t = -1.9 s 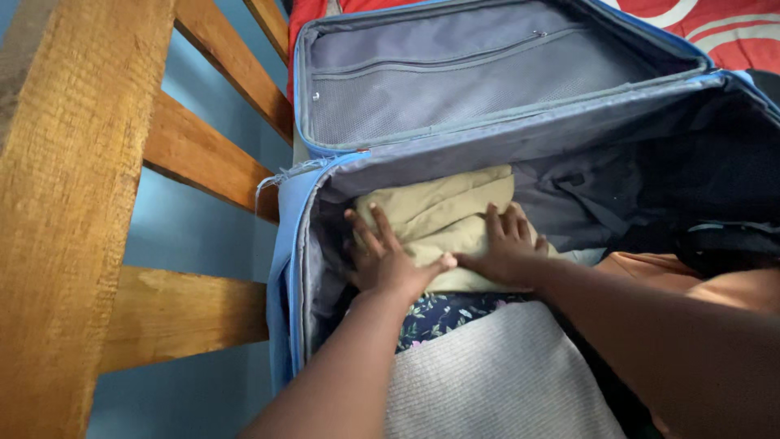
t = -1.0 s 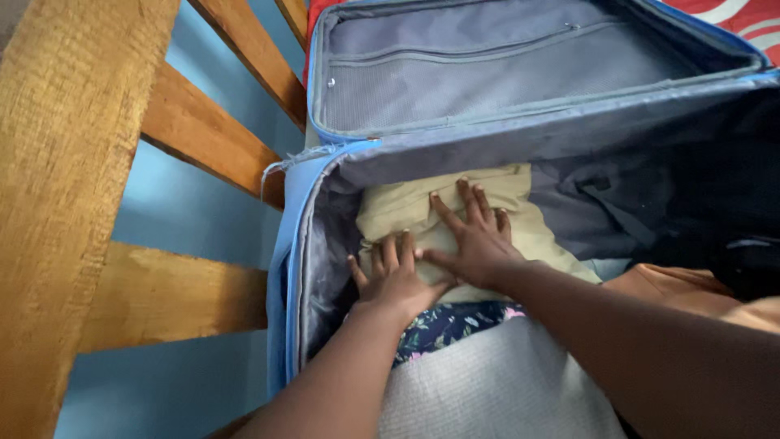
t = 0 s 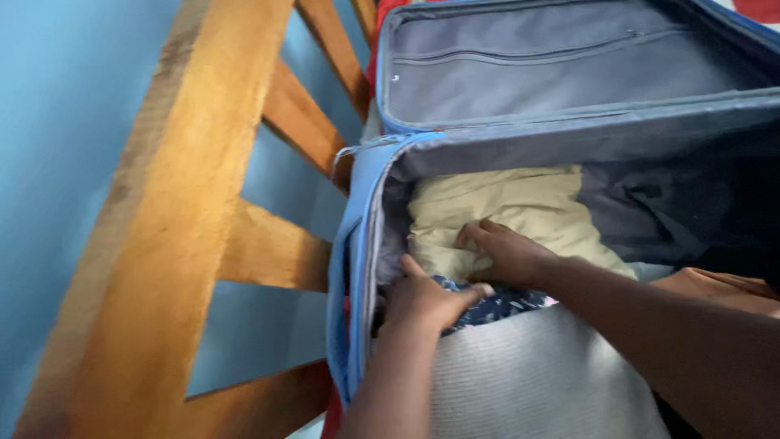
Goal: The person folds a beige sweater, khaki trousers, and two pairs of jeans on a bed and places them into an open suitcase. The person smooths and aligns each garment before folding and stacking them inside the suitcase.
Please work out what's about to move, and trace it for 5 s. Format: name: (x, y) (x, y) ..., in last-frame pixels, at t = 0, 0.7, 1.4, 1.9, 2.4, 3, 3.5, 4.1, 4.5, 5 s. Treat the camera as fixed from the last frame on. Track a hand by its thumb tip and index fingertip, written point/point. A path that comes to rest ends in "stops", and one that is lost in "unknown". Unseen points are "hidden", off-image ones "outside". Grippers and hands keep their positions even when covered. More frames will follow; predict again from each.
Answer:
folded khaki trousers: (500, 222) (492, 227) (490, 223) (509, 239) hidden hidden hidden hidden hidden hidden
left hand: (489, 290)/(399, 256) (466, 277)/(430, 237) (474, 250)/(456, 180) (500, 231)/(488, 206) outside unknown
right hand: (471, 284)/(462, 244) (486, 235)/(501, 208) (477, 232)/(507, 175) (531, 207)/(540, 193) unknown

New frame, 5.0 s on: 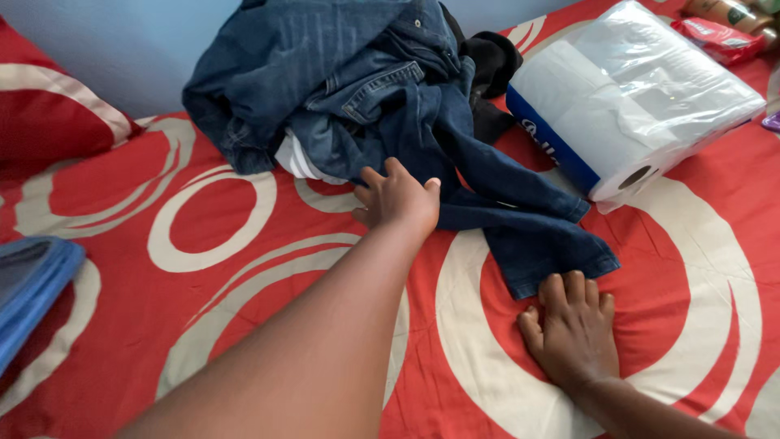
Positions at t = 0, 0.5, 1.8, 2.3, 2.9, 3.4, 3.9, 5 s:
blue jeans with embroidered flowers: (305, 59) (305, 59) (305, 59) (305, 59) (305, 59) (331, 71) (335, 94) outside
plain dark blue jeans: (420, 134) (426, 134) (473, 112) (437, 163) hidden hidden hidden hidden
left hand: (430, 184)/(389, 163) (424, 168)/(390, 160) (466, 151)/(451, 181) (470, 274)/(455, 288) (414, 137)/(360, 97) (369, 108)/(353, 101) (283, 115)/(303, 153) unknown

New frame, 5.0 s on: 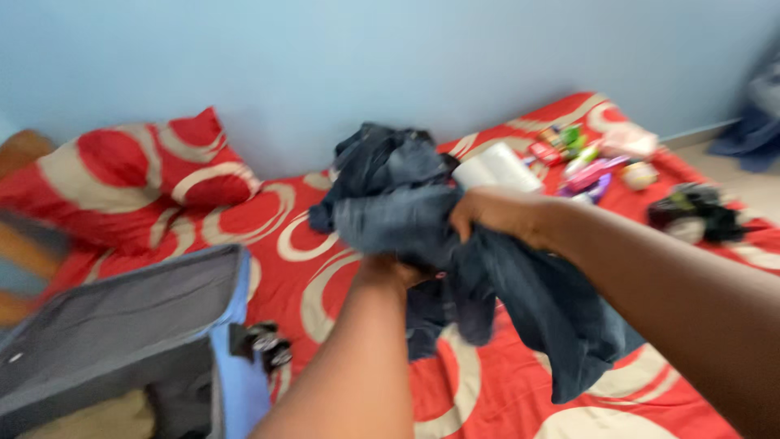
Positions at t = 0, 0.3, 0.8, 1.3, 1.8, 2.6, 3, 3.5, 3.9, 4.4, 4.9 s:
blue jeans with embroidered flowers: (487, 256) (478, 197) outside outside outside outside outside outside outside outside outside
left hand: (366, 198)/(426, 204) (384, 130)/(431, 140) outside outside outside outside outside outside outside outside outside
right hand: (462, 235)/(461, 239) (504, 210)/(486, 213) outside outside outside outside outside outside outside outside outside

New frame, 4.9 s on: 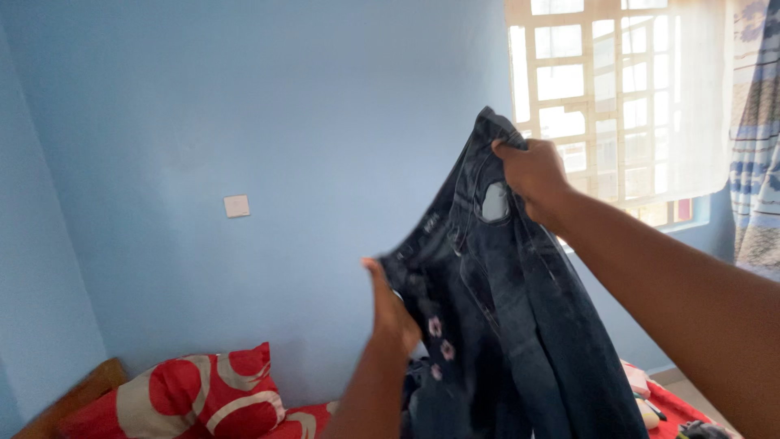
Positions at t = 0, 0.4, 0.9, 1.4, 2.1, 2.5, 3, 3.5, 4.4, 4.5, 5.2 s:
blue jeans with embroidered flowers: (512, 305) (511, 302) (477, 285) (466, 296) (497, 303) (475, 271) (471, 266) (480, 266) (456, 308) (443, 306) outside
left hand: (365, 264)/(411, 279) (404, 303)/(418, 308) (343, 184)/(345, 194) (310, 179)/(330, 196) (442, 108)/(449, 132) (387, 110)/(406, 114) (411, 180)/(395, 170) (418, 136)/(422, 140) (413, 213)/(396, 205) (408, 200)/(392, 189) outside
right hand: (494, 143)/(493, 159) (528, 137)/(529, 154) (596, 139)/(601, 159) (585, 140)/(593, 160) (442, 134)/(443, 142) (501, 157)/(494, 176) (487, 150)/(496, 159) (488, 145)/(490, 151) (468, 205)/(466, 199) (473, 202)/(473, 187) outside

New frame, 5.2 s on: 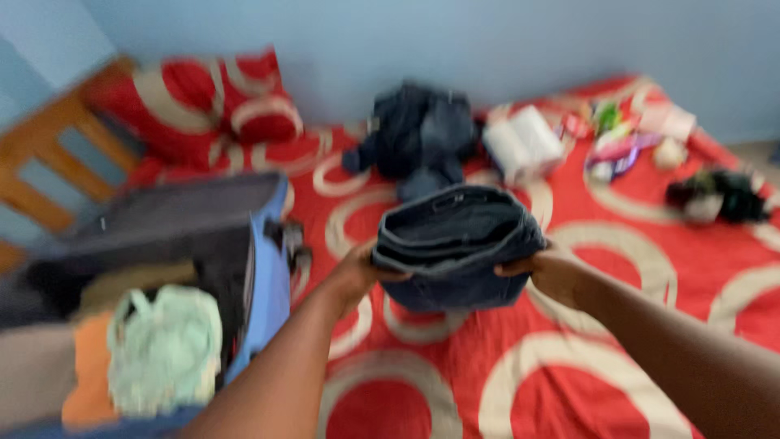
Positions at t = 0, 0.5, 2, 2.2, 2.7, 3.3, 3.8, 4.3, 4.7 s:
blue jeans with embroidered flowers: (453, 250) (463, 336) (474, 337) (475, 335) (473, 347) (462, 361) (440, 288) stops
left hand: (407, 278)/(409, 239) (438, 387)/(435, 371) (464, 350)/(455, 325) (452, 344)/(412, 332) (437, 370)/(423, 368) (409, 373)/(411, 388) (389, 273)/(388, 288) (421, 285)/(385, 275) (424, 297)/(402, 301)
right hand: (496, 269)/(489, 232) (509, 390)/(500, 374) (477, 350)/(481, 323) (488, 340)/(506, 310) (500, 356)/(519, 353) (511, 359)/(505, 366) (493, 245)/(476, 279) (432, 287)/(442, 255) (457, 293)/(492, 268)

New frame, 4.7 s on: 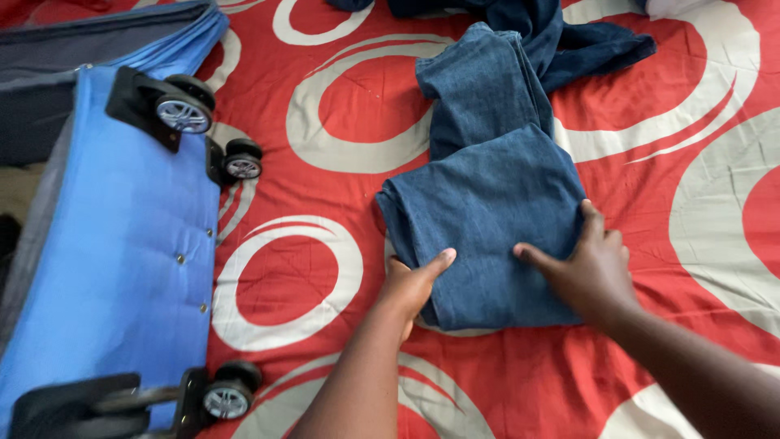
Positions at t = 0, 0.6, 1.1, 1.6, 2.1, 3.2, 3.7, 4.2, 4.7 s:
blue jeans with embroidered flowers: (490, 226) (503, 313) (509, 286) (479, 180) (479, 184) (507, 238) (349, 105) outside outside
left hand: (453, 254)/(408, 252) (439, 332)/(431, 357) (414, 352)/(366, 238) (418, 204)/(406, 200) (446, 181)/(382, 189) (453, 241)/(472, 242) (265, 153)/(318, 123) outside outside
right hand: (520, 250)/(596, 205) (567, 314)/(567, 347) (579, 281)/(566, 310) (591, 139)/(544, 208) (474, 175)/(510, 140) (632, 253)/(571, 255) (434, 138)/(410, 141) outside outside

